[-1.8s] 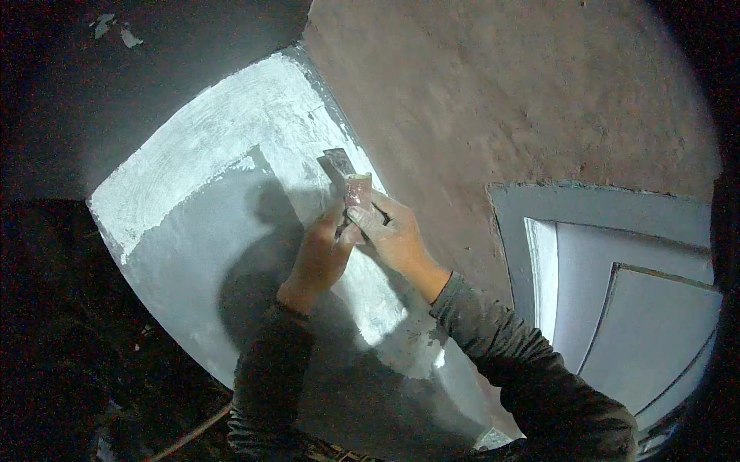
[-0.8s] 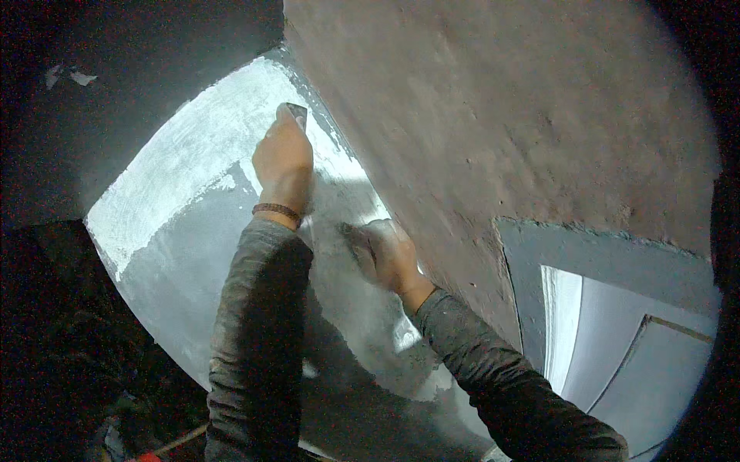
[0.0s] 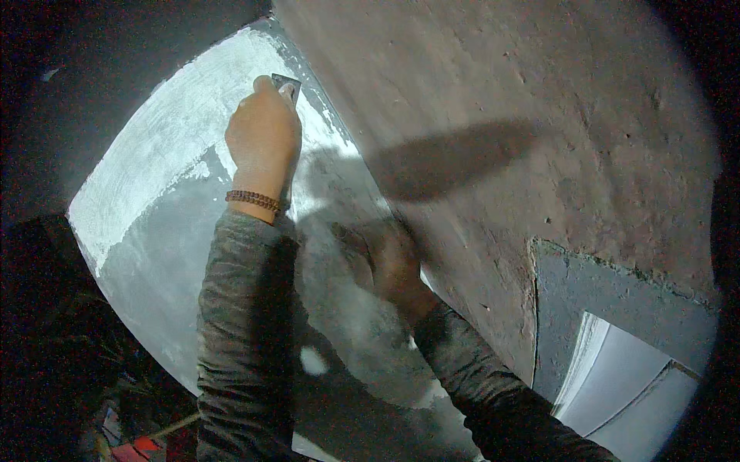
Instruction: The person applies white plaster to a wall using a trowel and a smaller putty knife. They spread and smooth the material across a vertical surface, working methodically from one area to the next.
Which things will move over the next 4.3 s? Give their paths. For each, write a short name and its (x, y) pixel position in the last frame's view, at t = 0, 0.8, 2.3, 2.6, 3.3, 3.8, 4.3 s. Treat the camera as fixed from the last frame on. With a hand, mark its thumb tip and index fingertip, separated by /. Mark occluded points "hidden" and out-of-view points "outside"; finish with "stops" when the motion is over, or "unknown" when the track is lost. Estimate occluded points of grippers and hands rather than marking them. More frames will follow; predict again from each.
metal putty knife: (288, 95) (286, 91) (324, 132) (333, 165) (341, 178) (256, 40) (266, 52)
rolled piece of sandpaper: (353, 246) (355, 246) (356, 246) (363, 245) (375, 246) stops
left hand: (286, 89)/(267, 97) (289, 82)/(269, 90) (325, 125)/(308, 129) (335, 157)/(325, 161) (342, 221)/(339, 210) (247, 70)/(242, 73) (253, 91)/(248, 92)
right hand: (345, 249)/(333, 228) (343, 250)/(335, 231) (345, 247)/(340, 234) (350, 258)/(352, 238) (355, 254)/(364, 235) stops

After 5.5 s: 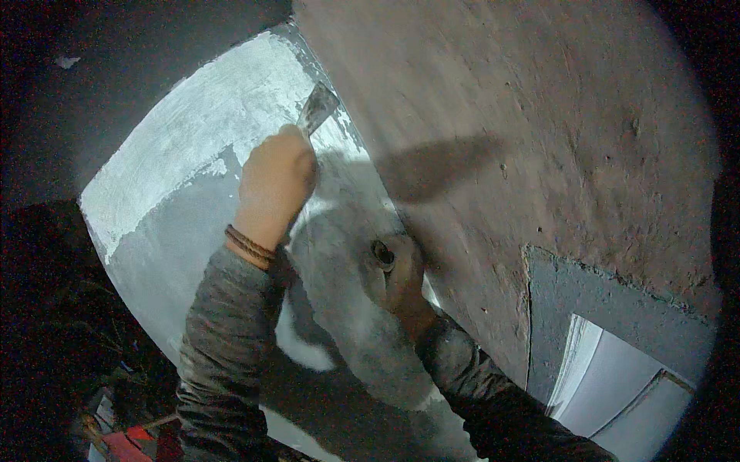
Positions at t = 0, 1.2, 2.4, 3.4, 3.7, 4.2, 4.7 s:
metal putty knife: (314, 113) (315, 130) (340, 165) (309, 120) (296, 104) (308, 116) (289, 82)
left hand: (297, 149)/(289, 149) (301, 159)/(288, 169) (316, 190)/(301, 189) (284, 146)/(275, 154) (279, 130)/(268, 142) (280, 134)/(266, 142) (274, 113)/(267, 120)

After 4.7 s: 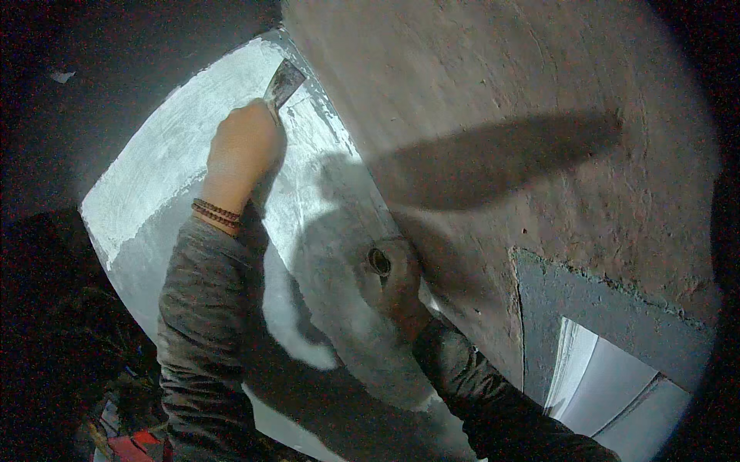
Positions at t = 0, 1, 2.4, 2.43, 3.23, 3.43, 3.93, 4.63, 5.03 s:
metal putty knife: (282, 87) (275, 63) (266, 62) (266, 62) (264, 57) (263, 52) (270, 51) (275, 55) (269, 54)
left hand: (267, 119)/(262, 125) (258, 92)/(252, 96) (255, 89)/(240, 56) (252, 88)/(243, 51) (242, 65)/(233, 68) (244, 61)/(237, 62) (241, 59)/(236, 58) (255, 65)/(265, 53) (246, 63)/(240, 59)

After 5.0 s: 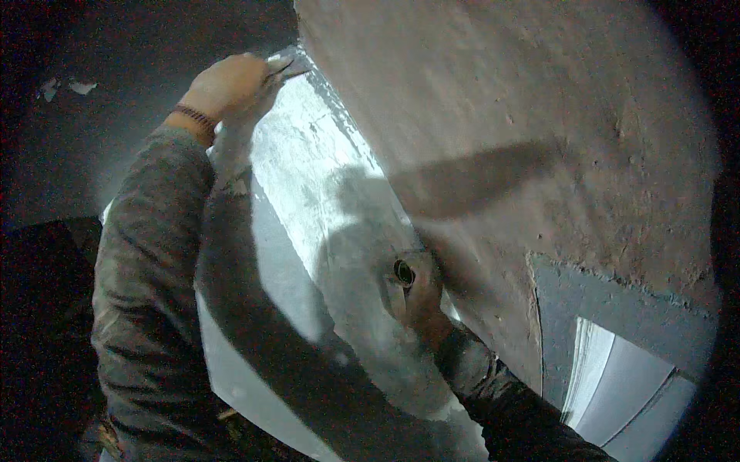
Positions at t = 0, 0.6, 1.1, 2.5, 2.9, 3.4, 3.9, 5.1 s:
metal putty knife: (288, 70) (283, 67) (274, 73) (262, 85) (206, 125) (241, 116) (323, 121) (199, 188)
rolled piece of sandpaper: (404, 274) (401, 275) (404, 274) (411, 273) (410, 271) (406, 272) (406, 274) (360, 171)
left hand: (266, 79)/(259, 75) (263, 74)/(267, 65) (263, 80)/(262, 71) (253, 98)/(249, 84) (200, 141)/(195, 122) (239, 137)/(230, 112) (316, 140)/(312, 111) (207, 214)/(203, 193)
right hand: (385, 276)/(394, 262) (383, 279)/(390, 268) (382, 277)/(393, 259) (394, 276)/(400, 268) (393, 276)/(402, 260) (391, 275)/(400, 262) (384, 275)/(397, 269) (361, 187)/(376, 170)

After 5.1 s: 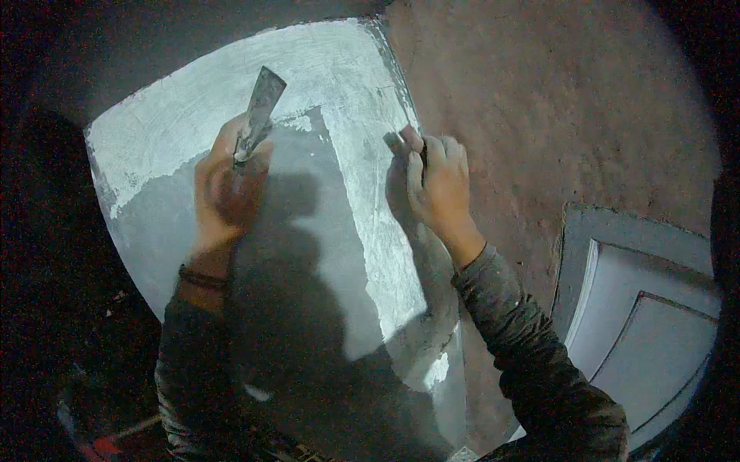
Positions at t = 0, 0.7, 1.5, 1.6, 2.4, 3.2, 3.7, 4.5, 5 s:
metal putty knife: (259, 110) (272, 117) (274, 110) (277, 103) (282, 114) (280, 122) (283, 126) (272, 150) (305, 130)
rolled piece of sandpaper: (413, 141) (395, 61) (423, 133) (429, 136) (413, 63) (394, 56) hidden hidden (453, 226)
left hand: (265, 140)/(254, 119) (275, 153)/(261, 144) (275, 141)/(267, 131) (274, 140)/(266, 134) (278, 145)/(268, 142) (281, 154)/(265, 135) (284, 155)/(274, 143) (287, 159)/(278, 146) (303, 166)/(285, 144)
right hand: (414, 154)/(425, 143) (397, 77)/(402, 74) (424, 140)/(420, 127) (427, 141)/(428, 129) (416, 80)/(422, 72) (392, 57)/(394, 51) (387, 50)/(394, 47) (389, 48)/(395, 45) (450, 229)/(440, 209)

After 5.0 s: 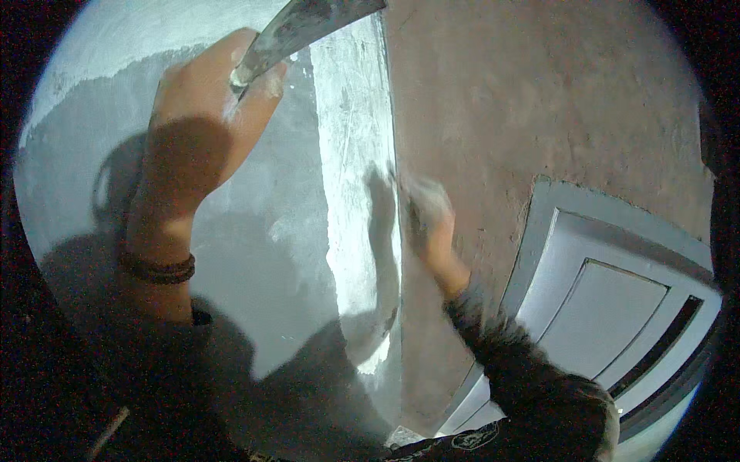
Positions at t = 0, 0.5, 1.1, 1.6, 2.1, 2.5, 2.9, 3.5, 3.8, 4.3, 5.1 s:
metal putty knife: (284, 35) (295, 34) (362, 101) (362, 81) (364, 75) (364, 77) (355, 64) (354, 51) (356, 41) (361, 31) (353, 12)
rolled piece of sandpaper: (406, 187) (373, 271) (489, 256) (493, 288) (509, 296) (502, 303) (512, 293) (522, 293) (519, 295) stops
left hand: (267, 80)/(249, 50) (280, 71)/(264, 49) (333, 125)/(340, 85) (350, 87)/(336, 81) (358, 76)/(355, 64) (352, 84)/(357, 68) (348, 70)/(347, 54) (342, 52)/(326, 44) (354, 42)/(332, 35) (353, 26)/(335, 17) (343, 11)/(326, 4)
right hand: (401, 191)/(392, 168) (377, 278)/(369, 263) (487, 277)/(496, 255) (493, 295)/(497, 279) (502, 301)/(511, 286) (493, 320)/(499, 291) (500, 328)/(510, 281) (506, 311)/(523, 277) (504, 312)/(518, 282) (503, 312)/(510, 290) (509, 307)/(515, 292)

